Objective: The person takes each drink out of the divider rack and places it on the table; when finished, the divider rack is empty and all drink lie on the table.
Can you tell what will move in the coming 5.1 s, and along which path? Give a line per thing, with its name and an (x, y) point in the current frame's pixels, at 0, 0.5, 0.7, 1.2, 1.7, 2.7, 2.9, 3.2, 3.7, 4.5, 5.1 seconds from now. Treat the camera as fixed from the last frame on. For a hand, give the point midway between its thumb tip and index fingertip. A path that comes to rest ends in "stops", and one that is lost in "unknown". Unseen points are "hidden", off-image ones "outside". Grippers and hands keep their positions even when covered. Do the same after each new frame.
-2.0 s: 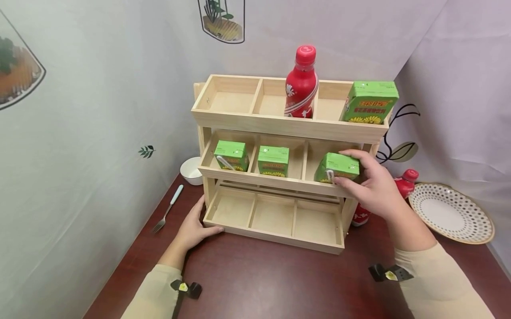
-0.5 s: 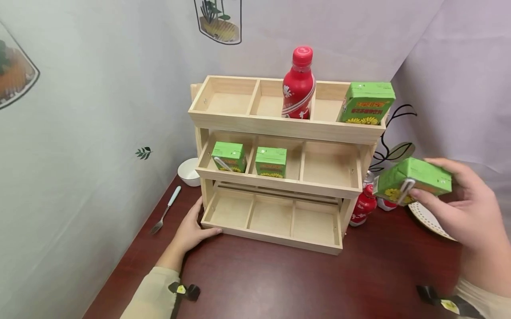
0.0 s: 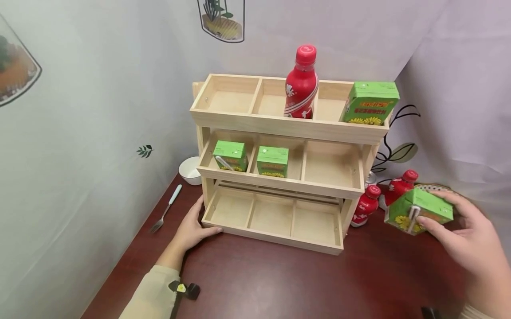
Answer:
green drink carton: (418, 212) (405, 222) (402, 224) (394, 226) (399, 227) (399, 220) stops
right hand: (426, 207) (412, 219) (408, 220) (401, 224) (408, 228) (403, 222) (403, 220) (403, 220) (433, 223) (370, 227) (318, 187)

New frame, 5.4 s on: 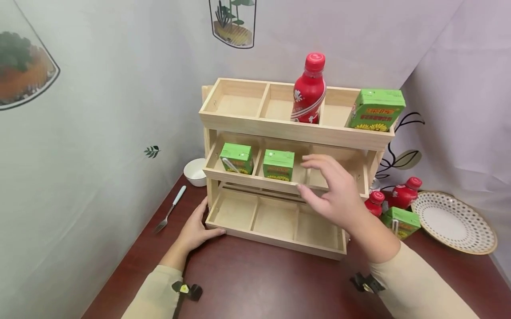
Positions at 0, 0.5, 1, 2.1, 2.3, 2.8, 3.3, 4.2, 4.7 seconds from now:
green drink carton: (279, 166) (279, 166) (278, 165) (299, 161) (303, 162) (328, 180) (364, 202) (376, 235) (375, 242)
right hand: (299, 175) (284, 164) (280, 165) (304, 155) (311, 156) (337, 177) (374, 198) (386, 235) (383, 239)

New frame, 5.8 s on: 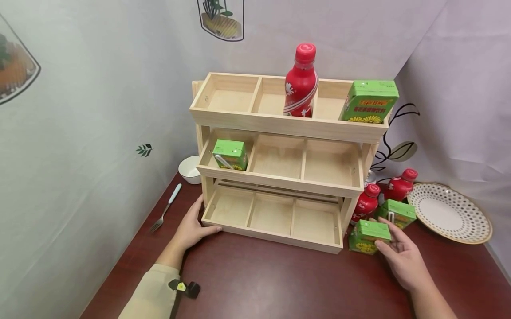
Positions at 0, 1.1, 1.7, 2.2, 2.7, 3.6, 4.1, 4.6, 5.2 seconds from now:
right hand: (379, 233) (386, 228) (362, 215) (335, 206) (301, 188) (252, 166) (233, 152) (226, 152) (226, 152)

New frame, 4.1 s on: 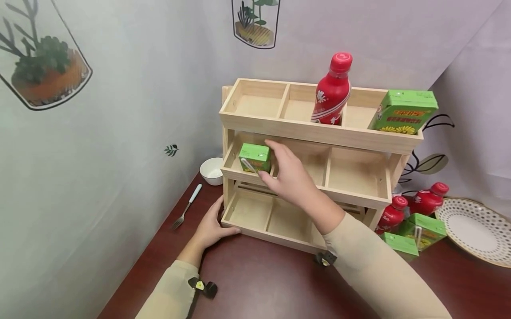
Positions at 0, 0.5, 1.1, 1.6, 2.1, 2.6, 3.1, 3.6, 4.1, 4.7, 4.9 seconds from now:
green drink carton: (255, 159) (255, 159) (256, 159) (255, 158) (262, 162) (287, 178) (320, 195) (328, 232) (348, 258) (390, 282) (400, 285)
right hand: (259, 156) (253, 156) (253, 156) (252, 154) (264, 158) (290, 177) (325, 195) (337, 230) (359, 257) (398, 281) (411, 285)

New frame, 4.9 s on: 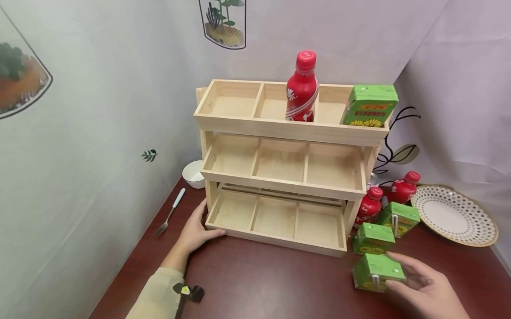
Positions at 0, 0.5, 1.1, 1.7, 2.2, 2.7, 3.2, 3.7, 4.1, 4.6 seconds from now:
green drink carton: (378, 273) (397, 275) (412, 264) (410, 253) (411, 249) stops
right hand: (388, 272) (409, 274) (426, 262) (423, 249) (425, 247) (423, 243) (437, 238) (455, 215) (450, 184) (432, 138)

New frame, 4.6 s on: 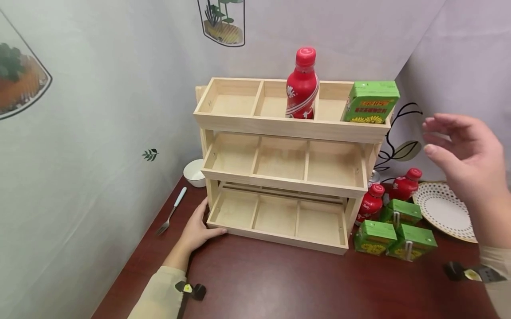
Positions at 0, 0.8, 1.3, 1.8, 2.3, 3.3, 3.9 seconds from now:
green drink carton: (371, 103) (371, 103) (372, 103) (372, 103) (374, 102) (431, 100) (451, 154)
right hand: (434, 134) (392, 94) (374, 94) (375, 94) (377, 94) (447, 83) (470, 143)

